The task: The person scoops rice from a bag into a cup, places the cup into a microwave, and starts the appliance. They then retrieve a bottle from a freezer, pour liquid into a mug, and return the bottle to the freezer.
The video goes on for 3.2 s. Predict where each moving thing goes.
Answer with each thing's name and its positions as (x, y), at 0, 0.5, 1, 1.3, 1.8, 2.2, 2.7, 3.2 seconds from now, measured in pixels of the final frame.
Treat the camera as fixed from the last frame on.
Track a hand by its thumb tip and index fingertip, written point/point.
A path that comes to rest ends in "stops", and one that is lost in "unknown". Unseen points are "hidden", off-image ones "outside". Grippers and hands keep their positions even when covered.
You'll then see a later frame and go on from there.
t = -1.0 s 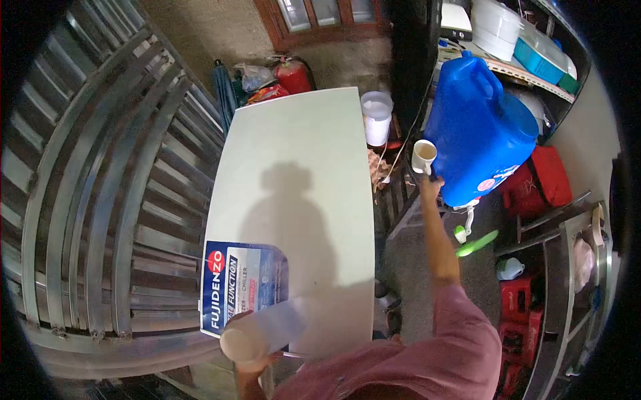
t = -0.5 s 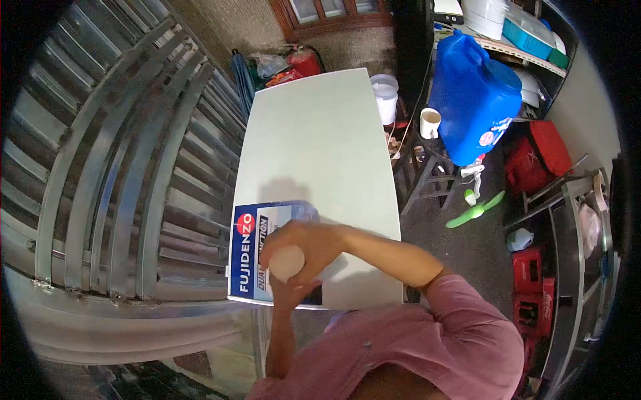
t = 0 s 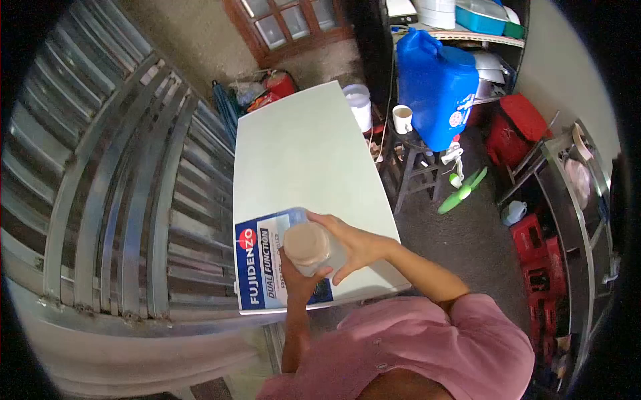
clear plastic bottle with cream cap: (314, 249) (462, 232) (504, 235) (496, 224) (475, 209) (473, 209) (494, 259) (484, 289)
left hand: (334, 266)/(298, 240) (429, 242)/(424, 235) (408, 279)/(406, 276) (410, 279)/(407, 278) (380, 262)/(369, 267) (414, 286)/(410, 286) (407, 291)/(405, 283) (413, 288)/(409, 279)
right hand: (330, 278)/(313, 209) (456, 253)/(473, 212) (501, 245)/(515, 222) (494, 236)/(505, 209) (473, 221)/(484, 192) (473, 220)/(481, 194) (487, 269)/(509, 249) (475, 297)/(501, 280)

